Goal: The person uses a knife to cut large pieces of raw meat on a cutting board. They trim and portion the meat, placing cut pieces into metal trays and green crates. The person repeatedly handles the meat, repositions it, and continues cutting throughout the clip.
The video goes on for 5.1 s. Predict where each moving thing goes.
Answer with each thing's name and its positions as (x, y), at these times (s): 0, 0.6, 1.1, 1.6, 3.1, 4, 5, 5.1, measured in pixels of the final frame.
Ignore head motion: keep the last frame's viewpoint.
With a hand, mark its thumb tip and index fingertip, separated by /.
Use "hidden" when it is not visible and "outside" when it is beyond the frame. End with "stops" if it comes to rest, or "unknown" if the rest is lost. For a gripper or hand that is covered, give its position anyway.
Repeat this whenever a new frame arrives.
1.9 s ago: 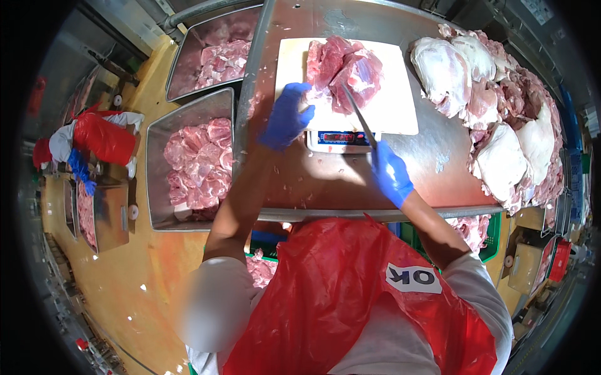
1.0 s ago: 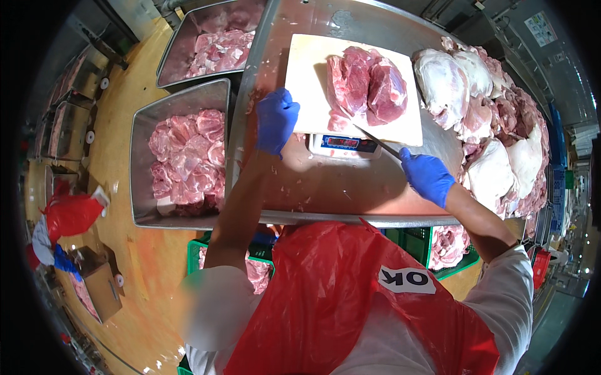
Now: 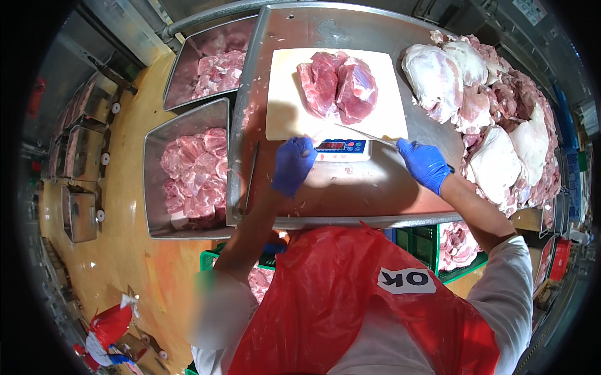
black-handled butcher knife: (388, 142) (393, 149) (389, 121) (398, 79) (331, 103) (376, 114) (324, 121) (339, 138)
small pink meat trimming: (300, 134) (271, 161) hidden hidden hidden hidden hidden hidden
left hand: (313, 152)/(311, 151) (257, 135)/(255, 135) (309, 55)/(310, 36) (318, 80)/(312, 72) (337, 55)/(338, 59) (316, 101)/(323, 86) (308, 115)/(305, 108) (308, 119)/(306, 111)
right hand: (407, 157)/(402, 145) (406, 163)/(408, 158) (382, 138)/(376, 140) (393, 85)/(388, 87) (323, 114)/(329, 125) (375, 126)/(375, 128) (336, 143)/(338, 134) (345, 154)/(346, 143)

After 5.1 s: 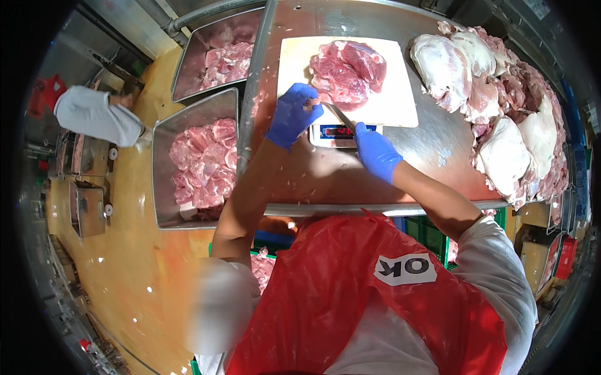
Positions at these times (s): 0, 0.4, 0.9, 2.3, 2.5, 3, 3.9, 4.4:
black-handled butcher knife: (349, 124) (345, 122) (412, 120) (396, 102) (410, 88) (399, 80) (382, 141) (322, 82)
lean pink meat chunk: (347, 73) (344, 74) (353, 74) (356, 86) (353, 79) (351, 76) (349, 76) (348, 71)
small pink meat scrap: hidden (316, 101) (254, 140) hidden hidden hidden hidden hidden
fatty meat strip: hidden hidden hidden hidden hidden hidden (319, 100) (305, 107)
left hand: (319, 103)/(316, 96) (315, 107)/(312, 103) (245, 144)/(244, 137) (338, 80)/(332, 66) (315, 86)/(321, 71) (324, 93)/(320, 73) (310, 104)/(305, 102) (319, 98)/(318, 98)
right hand: (355, 139)/(357, 129) (346, 132)/(352, 126) (406, 138)/(411, 136) (388, 110)/(384, 109) (405, 92)/(398, 89) (394, 82)/(391, 85) (391, 159)/(393, 147) (336, 104)/(338, 98)

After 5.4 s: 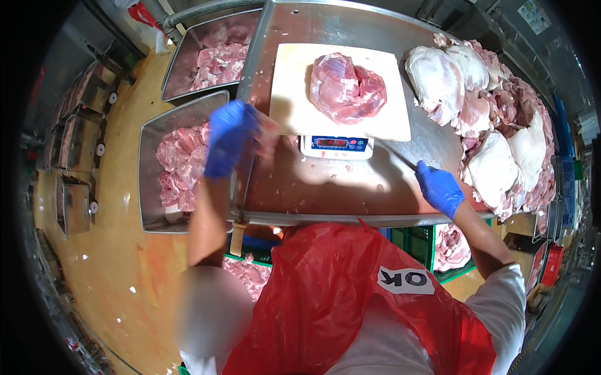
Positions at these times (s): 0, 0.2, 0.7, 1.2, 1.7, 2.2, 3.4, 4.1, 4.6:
black-handled butcher knife: (409, 165) (426, 159) (407, 130) (413, 80) (359, 92) (340, 102) (358, 167) (438, 110) (436, 130)
fatty meat strip: (265, 134) (195, 44) hidden hidden hidden hidden hidden hidden hidden
left hand: (251, 117)/(253, 114) (168, 36)/(167, 37) (324, 54)/(324, 41) (305, 93)/(304, 86) (327, 98)/(325, 98) (318, 97)/(317, 97) (286, 106)/(287, 108) (212, 43)/(204, 41) (364, 111)/(365, 76)
right hand: (417, 175)/(421, 169) (425, 173)/(428, 170) (396, 140)/(390, 141) (408, 80)/(402, 85) (354, 94)/(350, 104) (335, 110)/(336, 121) (364, 183)/(369, 176) (431, 116)/(426, 124) (429, 140)/(425, 145)

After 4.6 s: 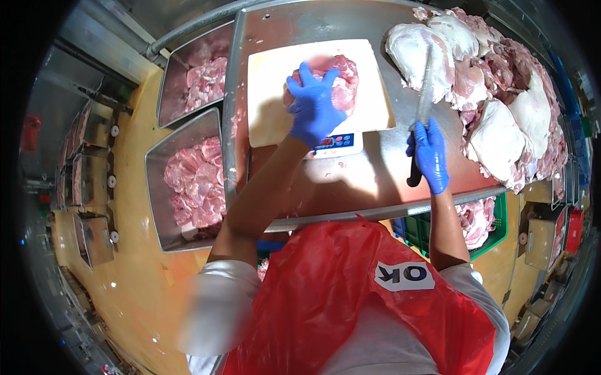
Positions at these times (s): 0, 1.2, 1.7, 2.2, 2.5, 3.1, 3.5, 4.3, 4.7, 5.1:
black-handled butcher knife: (423, 112) (336, 93) (337, 119) (333, 122) (330, 118) (345, 44) (344, 52) (325, 100) (329, 46) (345, 46)
lean pink meat chunk: (325, 84) (321, 83) (316, 82) (315, 86) (310, 79) (313, 85) (307, 86) (311, 81) (311, 82) (314, 75)
left hand: (342, 106)/(334, 70) (319, 98)/(304, 81) (305, 93)/(294, 84) (299, 94)/(291, 88) (289, 95)/(284, 93) (308, 69)/(275, 60) (285, 73)/(276, 63) (285, 71)/(273, 69) (290, 78)/(285, 70) (288, 81)/(283, 72)
right hand: (417, 124)/(414, 130) (337, 116)/(339, 107) (343, 140)/(344, 133) (340, 141)/(339, 136) (335, 140)/(337, 135) (325, 69)/(346, 57) (327, 73)/(347, 60) (329, 116)/(332, 119) (329, 53)/(333, 52) (343, 53)/(346, 57)

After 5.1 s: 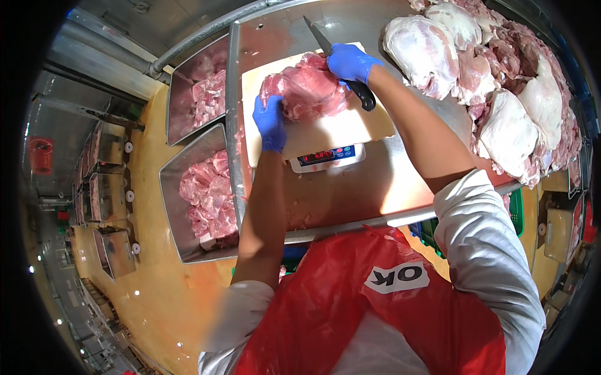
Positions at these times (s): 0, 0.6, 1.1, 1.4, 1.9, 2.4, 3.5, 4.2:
black-handled butcher knife: (333, 56) (310, 46) (318, 52) (319, 47) (316, 53) (320, 50) (417, 82) (362, 142)
lean pink meat chunk: (306, 90) (298, 89) (296, 94) (297, 89) (304, 91) (303, 88) (299, 88) (284, 160)
left hand: (280, 99)/(275, 90) (292, 87)/(269, 71) (278, 96)/(264, 80) (283, 92)/(268, 75) (279, 76)/(275, 71) (280, 77)/(275, 63) (248, 95)/(251, 86) (256, 177)/(258, 152)
right hand: (332, 64)/(337, 67) (306, 46)/(311, 52) (310, 48)/(313, 56) (316, 47)/(318, 55) (309, 51)/(312, 57) (313, 48)/(318, 56) (419, 79)/(408, 79) (358, 127)/(343, 124)

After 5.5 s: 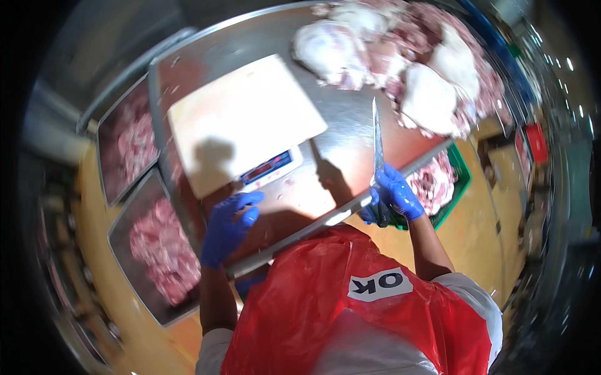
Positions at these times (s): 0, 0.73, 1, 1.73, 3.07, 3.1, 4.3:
black-handled butcher knife: (379, 163) (443, 157) (443, 142) (363, 63) (414, 109) (415, 111) (390, 132)
large pork leg with white skin: (331, 54) (331, 54) (331, 54) (333, 55) (364, 111) (361, 112) (341, 114)
left hand: (253, 211)/(258, 199) (385, 120)/(384, 114) (356, 89)/(354, 86) (316, 38)/(298, 36) (356, 130)/(332, 116) (353, 130)/(328, 115) (301, 122)/(296, 119)
right hand: (379, 174)/(375, 176) (441, 161)/(437, 161) (441, 145)/(437, 147) (361, 61)/(359, 64) (409, 116)/(404, 117) (411, 117)/(406, 118) (395, 138)/(394, 132)

